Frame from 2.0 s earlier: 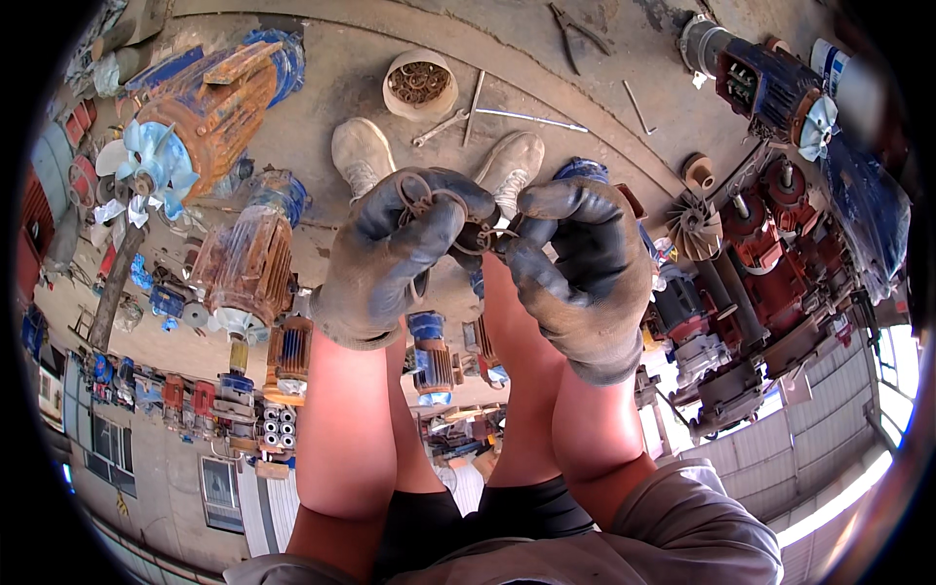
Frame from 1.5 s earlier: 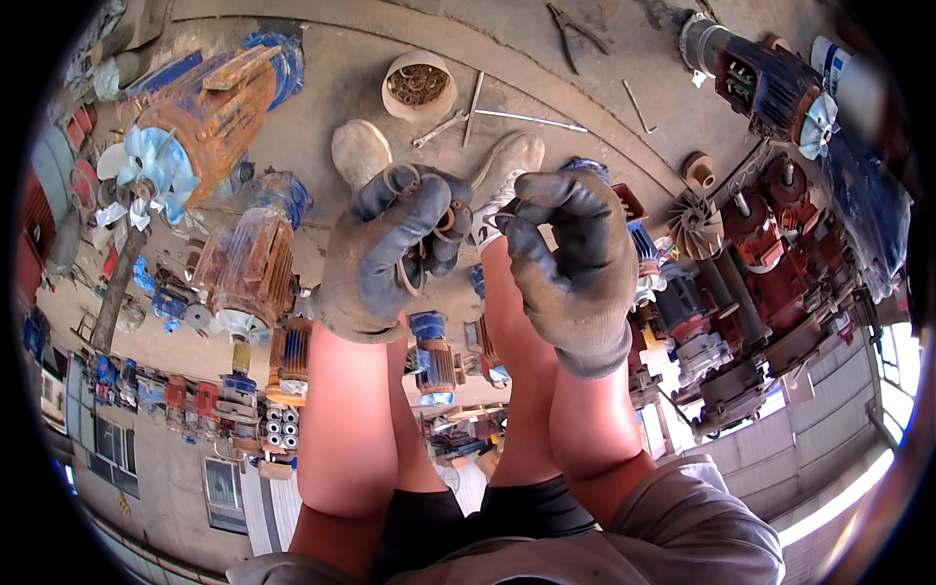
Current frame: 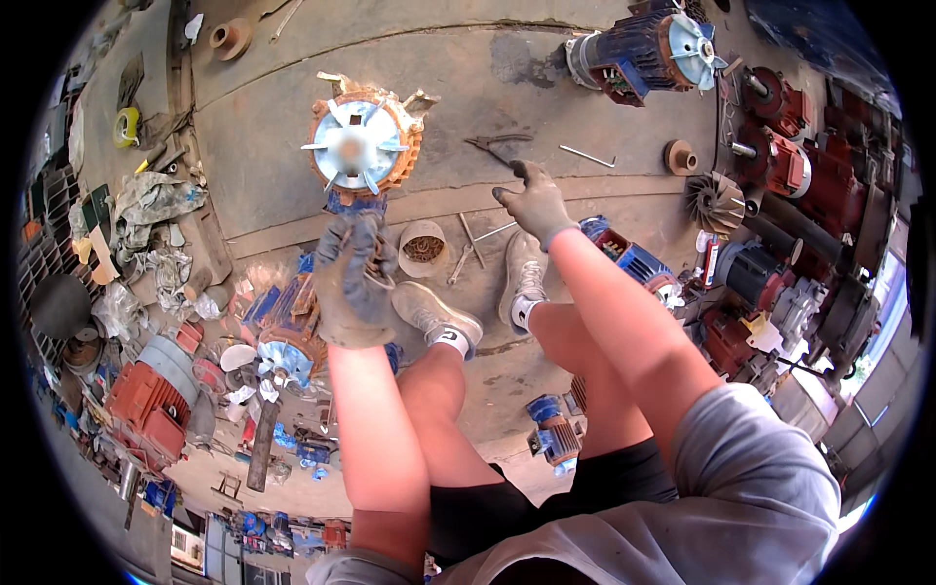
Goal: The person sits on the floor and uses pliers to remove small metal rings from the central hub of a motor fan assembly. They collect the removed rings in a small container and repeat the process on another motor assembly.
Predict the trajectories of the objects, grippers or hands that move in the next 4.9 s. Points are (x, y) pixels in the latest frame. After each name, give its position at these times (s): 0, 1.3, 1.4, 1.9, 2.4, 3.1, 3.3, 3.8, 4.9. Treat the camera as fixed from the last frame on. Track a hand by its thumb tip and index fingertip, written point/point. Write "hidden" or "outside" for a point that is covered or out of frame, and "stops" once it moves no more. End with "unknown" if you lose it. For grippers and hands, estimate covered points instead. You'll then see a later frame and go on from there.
bunch of rusty snap rings: (366, 263) (285, 221) (302, 213) (320, 224) (302, 178) hidden hidden hidden hidden
snap ring pliers: (494, 143) (492, 67) (487, 96) (430, 139) (416, 140) (432, 156) (438, 162) (465, 166) (420, 178)
left hand: (363, 229)/(362, 220) (266, 185)/(275, 159) (273, 177)/(285, 151) (299, 184)/(310, 142) (289, 139)/(303, 135) (328, 145)/(333, 129) (332, 141)/(333, 131) (346, 136)/(336, 128) (345, 127)/(345, 118)
right hand: (500, 193)/(515, 165) (475, 28)/(483, 31) (413, 63)/(424, 52) (379, 128)/(368, 115) (379, 135)/(361, 114) (381, 131)/(352, 112) (376, 139)/(357, 114) (469, 157)/(409, 169) (438, 162)/(413, 193)

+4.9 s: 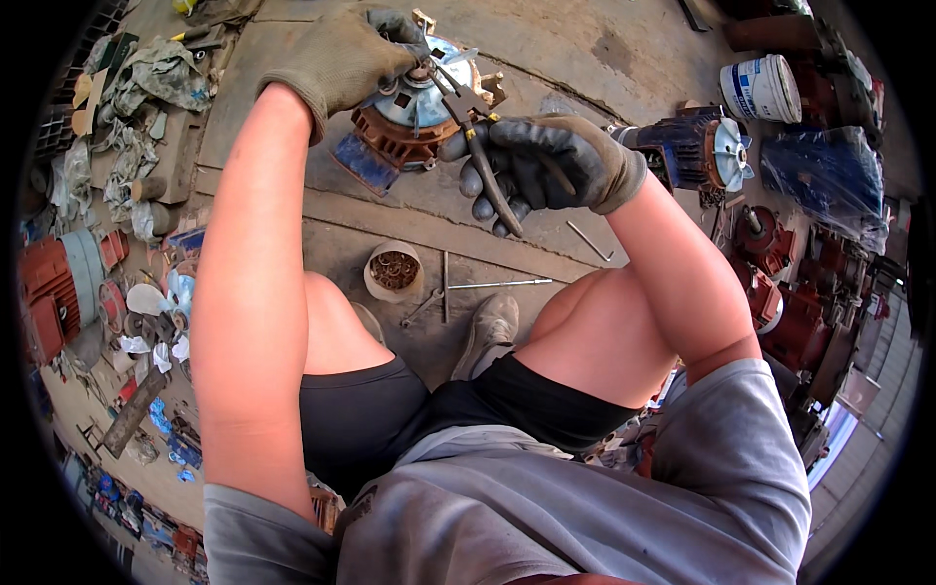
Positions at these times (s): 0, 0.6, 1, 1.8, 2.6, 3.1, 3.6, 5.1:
bunch of rusty snap rings: hidden hidden (383, 84) hidden hidden hidden (374, 84) (312, 118)
small metal snap ring: (418, 70) (418, 71) (417, 69) (420, 69) (413, 74) hidden hidden (384, 63)
left hand: (416, 55)/(416, 52) (421, 52)/(414, 52) (419, 52)/(414, 52) (420, 51)/(417, 51) (416, 63)/(412, 57) (413, 60)/(401, 50) (405, 47)/(415, 34) (357, 27)/(407, 48)
right hand: (506, 122)/(451, 155) (504, 118)/(457, 155) (503, 117)/(461, 157) (496, 124)/(455, 163) (464, 147)/(475, 169) (467, 143)/(483, 173) (485, 142)/(502, 160) (518, 164)/(490, 198)

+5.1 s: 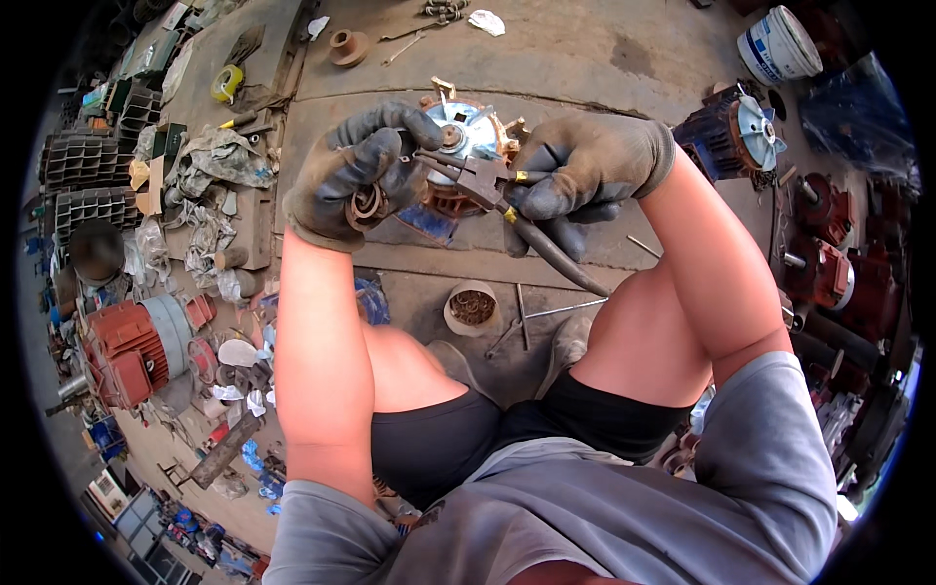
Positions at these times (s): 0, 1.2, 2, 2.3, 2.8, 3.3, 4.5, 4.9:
bunch of rusty snap rings: (367, 203) (364, 211) (362, 238) (396, 239) (360, 207) (363, 213) (349, 150) (414, 160)
snap ring pliers: (500, 193) (484, 218) (493, 234) (551, 171) (473, 213) (474, 217) (476, 175) (483, 181)
small metal snap ring: (409, 152) (407, 162) (400, 173) (428, 177) (386, 125) (387, 135) (437, 135) (446, 135)
left hand: (378, 135)/(426, 131) (394, 139)/(425, 138) (413, 179)/(421, 169) (449, 200)/(453, 188) (350, 142)/(382, 98) (369, 145)/(407, 112) (343, 105)/(367, 95) (396, 143)/(424, 118)
right hand: (525, 210)/(517, 238) (496, 266)/(488, 252) (500, 229)/(520, 265) (563, 142)/(605, 231) (484, 208)/(510, 269) (481, 198)/(530, 261) (507, 159)/(506, 206) (507, 164)/(514, 207)

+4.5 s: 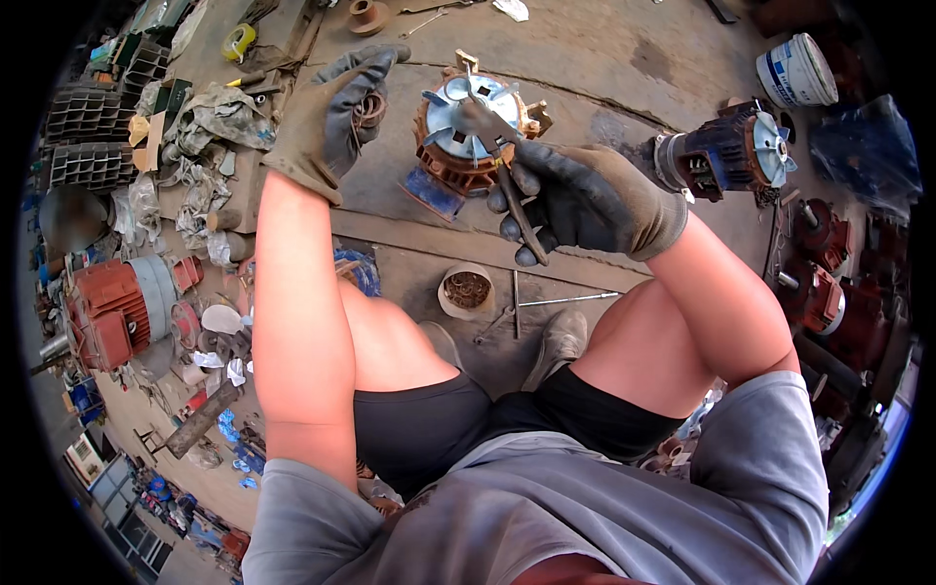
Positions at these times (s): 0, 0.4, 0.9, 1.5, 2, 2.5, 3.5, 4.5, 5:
bunch of rusty snap rings: (367, 111) (431, 131) (433, 128) (435, 130) (431, 128) (425, 121) (419, 124) (458, 137) (427, 129)
snap ring pliers: (500, 149) (505, 157) (513, 158) (513, 155) (509, 154) (508, 154) (530, 71) (530, 65) (526, 89)
left hand: (367, 63)/(393, 58) (414, 112)/(446, 90) (418, 107)/(442, 93) (405, 103)/(432, 91) (432, 93)/(435, 95) (402, 96)/(431, 80) (402, 99)/(420, 82) (468, 112)/(461, 107) (425, 107)/(452, 96)
right hand: (534, 137)/(529, 184) (530, 143)/(534, 187) (538, 142)/(544, 183) (538, 140)/(548, 184) (536, 146)/(545, 188) (532, 145)/(536, 189) (533, 100)/(543, 82) (502, 71)/(514, 51) (486, 104)/(490, 74)

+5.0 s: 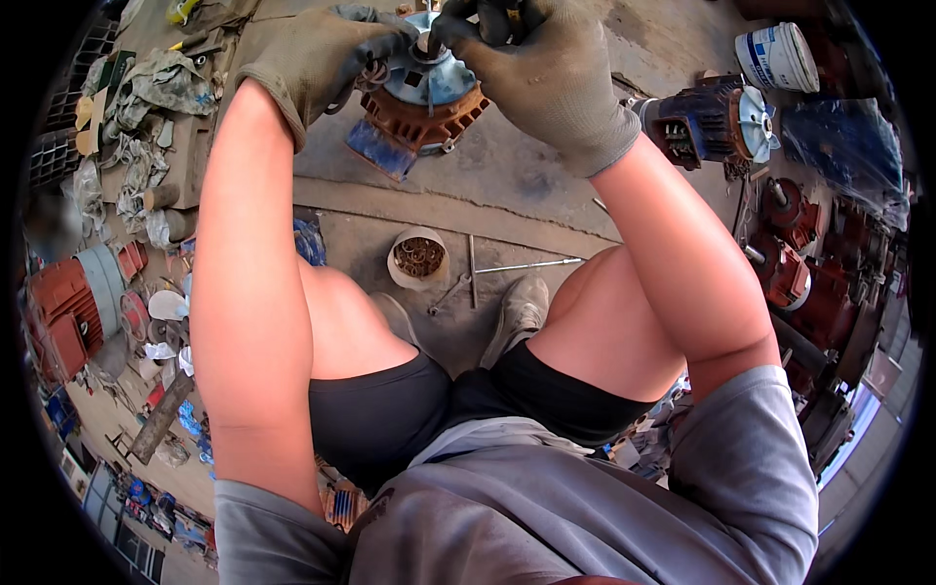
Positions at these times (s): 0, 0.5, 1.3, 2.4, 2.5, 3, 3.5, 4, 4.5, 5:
bunch of rusty snap rings: (371, 73) (369, 72) (384, 63) (445, 76) (450, 78) (474, 72) (483, 68) (439, 55) (469, 102) (481, 91)
snap ring pliers: (500, 18) (513, 13) (586, 30) (559, 96) (572, 91) (616, 85) (606, 96) (616, 63) (728, 62) (811, 77)
small metal snap ring: hidden hidden hidden hidden hidden (528, 28) (523, 34) outside hidden hidden
left hand: (370, 48)/(403, 35) (366, 49)/(402, 40) outside outside/(493, 6) outside/(488, 11) (469, 5)/(507, 25) (472, 11)/(489, 20) outside (465, 10)/(507, 12) (487, 22)/(520, 30)
right hand: (447, 33)/outside (462, 19)/outside (578, 16)/(514, 36) (504, 54)/(503, 73) (521, 53)/(520, 65) (571, 34)/(563, 54) (569, 30)/(546, 57) (578, 2)/(556, 17) (556, 30)/(558, 26) (826, 69)/(756, 13)

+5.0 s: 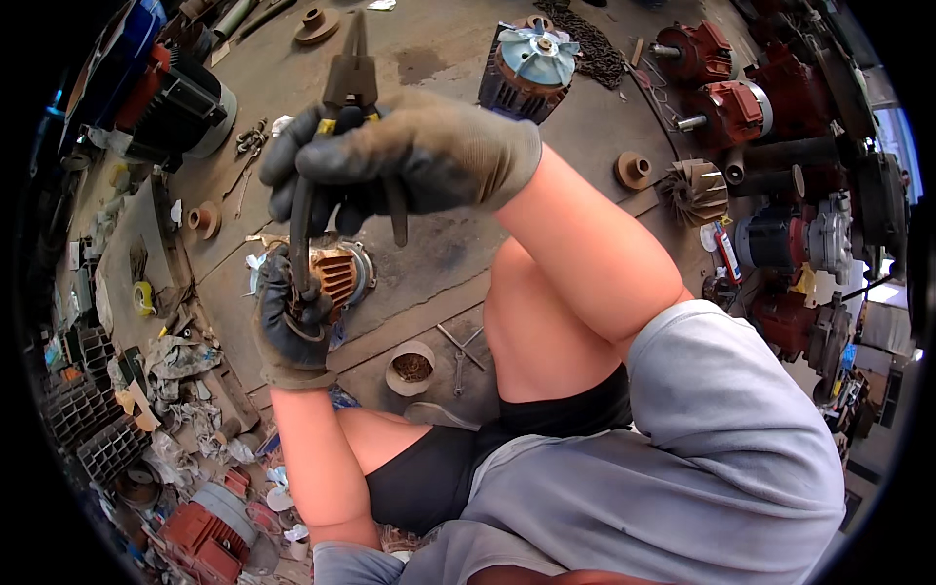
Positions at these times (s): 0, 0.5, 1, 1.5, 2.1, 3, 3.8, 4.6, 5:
bunch of rusty snap rings: (300, 304) (270, 289) (379, 489) hidden hidden hidden (569, 2) (548, 17) (548, 16)
snap ring pliers: (348, 117) (367, 158) (563, 366) (816, 308) (832, 124) outside outside (509, 12) (511, 15)
small metal snap ring: hidden hidden hidden hidden hidden hidden (573, 30) (540, 40) (537, 40)
left hand: (271, 269)/(287, 254) (246, 258)/(257, 246) (347, 438)/(362, 424) unknown
right hand: (296, 155)/(273, 176) (343, 135)/(349, 162) (554, 345)/(534, 359) (826, 271)/(797, 255) (877, 213)/(819, 160) outside outside outside (503, 1)/outside

